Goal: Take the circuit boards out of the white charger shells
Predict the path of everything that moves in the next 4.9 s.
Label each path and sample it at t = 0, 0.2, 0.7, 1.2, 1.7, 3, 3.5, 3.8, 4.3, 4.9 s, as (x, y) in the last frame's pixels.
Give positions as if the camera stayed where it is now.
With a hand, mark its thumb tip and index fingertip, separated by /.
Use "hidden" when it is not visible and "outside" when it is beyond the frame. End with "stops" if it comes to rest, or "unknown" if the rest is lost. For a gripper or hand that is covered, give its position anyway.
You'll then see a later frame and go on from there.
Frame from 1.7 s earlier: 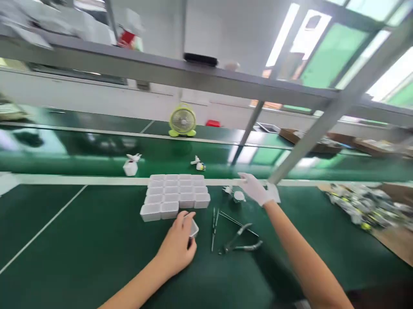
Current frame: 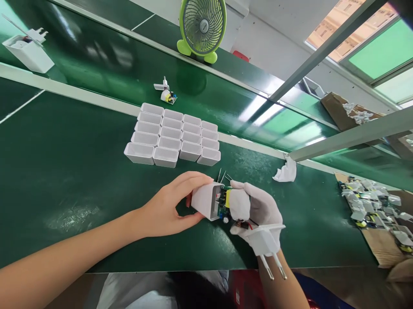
white charger shell: (205, 201) (204, 201) (206, 202) (205, 203) (205, 202) (199, 194) (192, 190) (193, 189) (192, 193) (211, 197)
circuit board with white plug: (235, 207) (230, 205) (229, 205) (228, 206) (223, 204) (195, 188) (198, 183) (202, 186) (200, 189) (227, 191)
left hand: (200, 210)/(215, 184) (201, 209)/(216, 184) (202, 211)/(216, 186) (202, 212)/(216, 186) (204, 213)/(217, 185) (204, 201)/(207, 171) (204, 199)/(200, 168) (166, 170)/(179, 159) (167, 169)/(181, 161) (206, 216)/(212, 180)
right hand: (227, 232)/(245, 188) (221, 227)/(233, 188) (221, 225)/(232, 186) (220, 226)/(233, 186) (215, 221)/(229, 185) (204, 197)/(199, 187) (205, 198)/(196, 190) (211, 195)/(204, 195) (204, 198)/(195, 193) (216, 191)/(206, 181)

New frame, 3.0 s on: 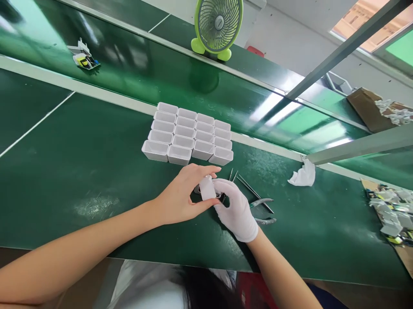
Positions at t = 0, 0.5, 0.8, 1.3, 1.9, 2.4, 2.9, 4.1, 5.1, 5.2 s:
white charger shell: (212, 192) (204, 188) (205, 187) (203, 191) (224, 196) (236, 192) (214, 186) (224, 189) (214, 191) (213, 190)
circuit board with white plug: (207, 186) (208, 182) (211, 185) (209, 188) (236, 192) (262, 196) (222, 183) hidden (210, 180) (211, 179)
left hand: (216, 199)/(221, 170) (217, 197)/(214, 166) (181, 167)/(193, 157) (182, 166)/(195, 159) (219, 214)/(226, 179) (189, 182)/(203, 165) (186, 176)/(200, 167) (214, 205)/(226, 182) (209, 177)/(209, 171) (209, 175)/(210, 169)
right hand: (216, 196)/(212, 185) (217, 196)/(208, 189) (222, 194)/(216, 194) (215, 197)/(207, 191) (229, 190)/(219, 180) (228, 197)/(230, 197) (218, 196)/(211, 194) (233, 188)/(220, 179) (214, 197)/(221, 189) (213, 197)/(218, 189)

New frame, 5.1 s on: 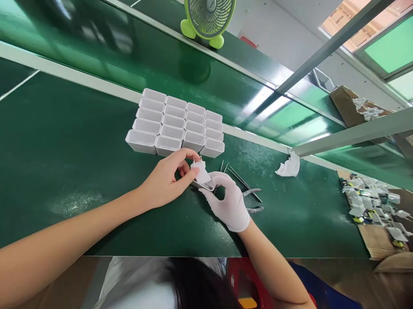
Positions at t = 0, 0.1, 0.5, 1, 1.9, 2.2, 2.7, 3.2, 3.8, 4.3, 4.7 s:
white charger shell: (204, 183) (204, 182) (213, 190) (216, 183) (201, 185) (201, 183) (202, 185) (199, 185) (215, 186) (208, 182) (218, 195)
circuit board with white plug: (201, 172) (201, 171) (220, 162) (210, 170) (195, 181) (194, 176) (194, 175) (197, 179) (212, 174) (226, 170) (205, 191)
left hand: (199, 169)/(200, 163) (199, 167)/(200, 161) (209, 206)/(216, 167) (208, 197)/(215, 164) (207, 196)/(205, 171) (207, 189)/(199, 170) (206, 182)/(203, 163) (201, 174)/(202, 160) (207, 200)/(214, 169) (209, 208)/(212, 167) (209, 210)/(212, 172)
right hand: (204, 189)/(211, 181) (204, 189)/(209, 181) (224, 185)/(220, 169) (217, 184)/(209, 171) (207, 193)/(206, 182) (203, 190)/(200, 189) (204, 192)/(203, 183) (203, 191)/(198, 184) (220, 179)/(211, 172) (216, 187)/(226, 178) (213, 203)/(232, 198)

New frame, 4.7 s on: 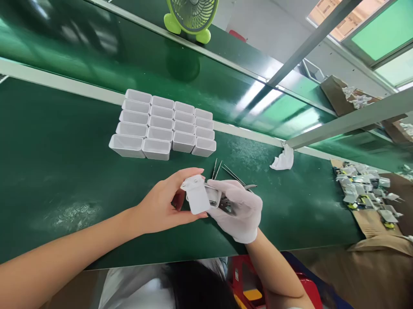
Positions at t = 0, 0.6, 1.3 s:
white charger shell: (210, 197) (208, 202) (207, 188)
circuit board with white plug: (197, 194) (189, 201) (191, 180)
left hand: (202, 213)/(203, 174) (193, 224)/(203, 184) (197, 197)/(197, 166)
right hand: (206, 205)/(223, 199) (202, 214)/(205, 220) (206, 192)/(213, 181)

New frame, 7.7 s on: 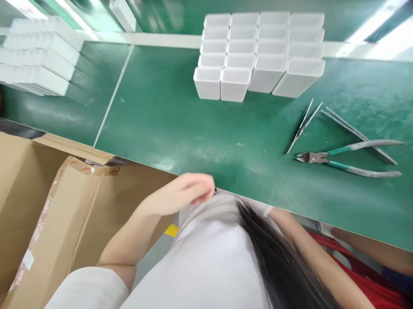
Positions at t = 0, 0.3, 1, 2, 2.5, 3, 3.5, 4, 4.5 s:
left hand: (214, 182)/(203, 202) (243, 79)/(242, 107) (259, 39)/(270, 52) outside unknown

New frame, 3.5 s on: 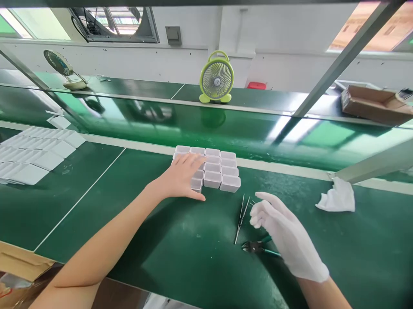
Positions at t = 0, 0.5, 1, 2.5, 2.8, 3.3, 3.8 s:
white charger shell: (230, 184) (230, 184) (230, 184) (230, 184) (230, 184) (231, 190) (233, 223)
left hand: (204, 201)/(208, 160) (200, 193)/(210, 151) (193, 188)/(209, 155) (230, 181)/(233, 156) (229, 185)/(242, 163) (233, 201)/(234, 201) (214, 230)/(232, 226)
right hand: (265, 201)/(257, 195) (265, 202)/(252, 198) (265, 204)/(250, 199) (262, 205)/(248, 205) (264, 203)/(249, 204) (272, 196)/(259, 197) (289, 177)/(288, 171)

